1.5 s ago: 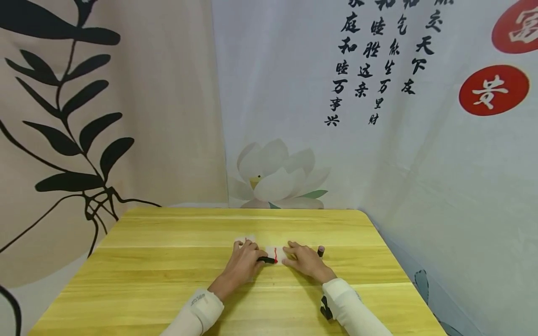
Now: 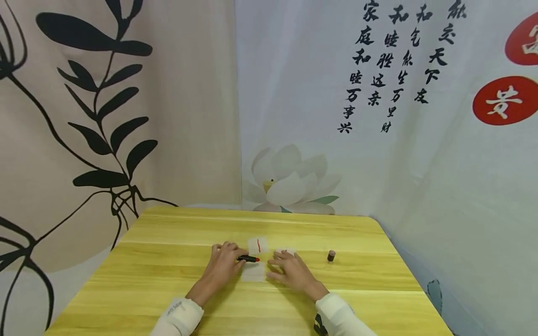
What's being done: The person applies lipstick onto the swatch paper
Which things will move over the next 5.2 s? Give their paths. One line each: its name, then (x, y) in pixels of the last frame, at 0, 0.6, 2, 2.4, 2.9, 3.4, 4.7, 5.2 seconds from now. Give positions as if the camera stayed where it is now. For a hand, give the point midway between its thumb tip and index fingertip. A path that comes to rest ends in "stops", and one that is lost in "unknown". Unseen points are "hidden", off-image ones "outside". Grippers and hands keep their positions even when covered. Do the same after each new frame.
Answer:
red lipstick in black tube: (249, 259) (245, 260) (244, 265) (245, 266) (245, 267) (244, 269) (243, 275) (243, 276)
left hand: (242, 258) (239, 259) (238, 266) (238, 267) (238, 268) (238, 270) (237, 275) (237, 278)
right hand: (263, 268) (253, 269) stops

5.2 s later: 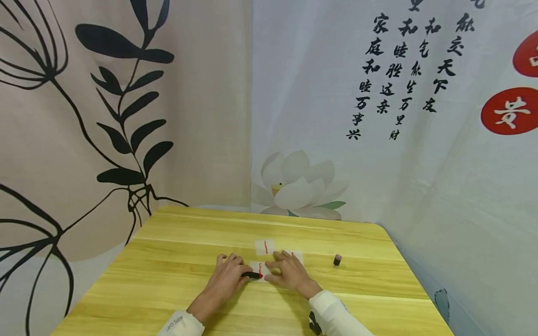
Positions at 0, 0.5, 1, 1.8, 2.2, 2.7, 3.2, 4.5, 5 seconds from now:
red lipstick in black tube: (251, 274) (252, 276) (251, 272) (249, 255) (253, 248) (266, 242) stops
left hand: (246, 276) (246, 277) (244, 270) (242, 257) (248, 253) (260, 248) (264, 249) stops
right hand: (261, 270) (261, 271) (260, 271) (261, 271) (261, 256) (260, 242) stops

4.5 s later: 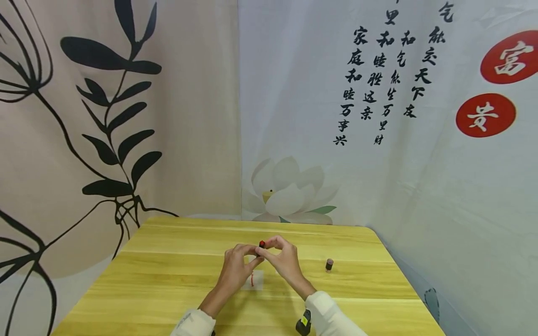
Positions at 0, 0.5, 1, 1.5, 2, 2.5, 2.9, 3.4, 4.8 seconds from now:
red lipstick in black tube: (261, 249) (259, 250) (258, 253) (257, 254) (253, 256) (253, 256) (250, 256) (249, 255) (255, 252)
black lipstick cap: (329, 264) (329, 264) (329, 264) (329, 264) (329, 264) (329, 263) (328, 263) (326, 258) (294, 238)
left hand: (258, 254) (256, 256) (255, 258) (254, 260) (249, 262) (249, 261) (246, 261) (246, 260) (252, 257)
right hand: (256, 247) (253, 249) (254, 250) (256, 251) (308, 246) (327, 264) (323, 266) (321, 260) (291, 238)

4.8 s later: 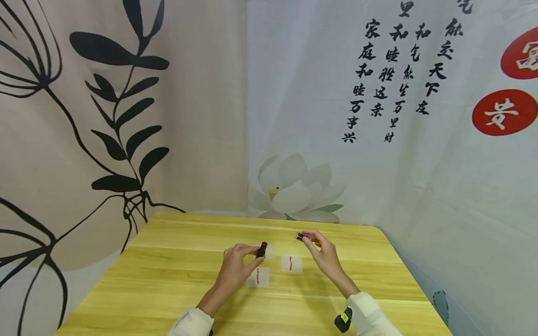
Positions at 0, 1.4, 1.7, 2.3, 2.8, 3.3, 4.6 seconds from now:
red lipstick in black tube: (261, 250) (260, 251) (259, 252) (259, 253) (258, 254) (260, 256) (226, 255)
black lipstick cap: (301, 237) (271, 245) (269, 248) (267, 250) (266, 251) (267, 252) (226, 247)
left hand: (258, 255) (258, 251) (258, 253) (258, 253) (257, 255) (259, 257) (226, 254)
right hand: (298, 236) (269, 243) (267, 245) (265, 247) (264, 248) (265, 249) (286, 264)

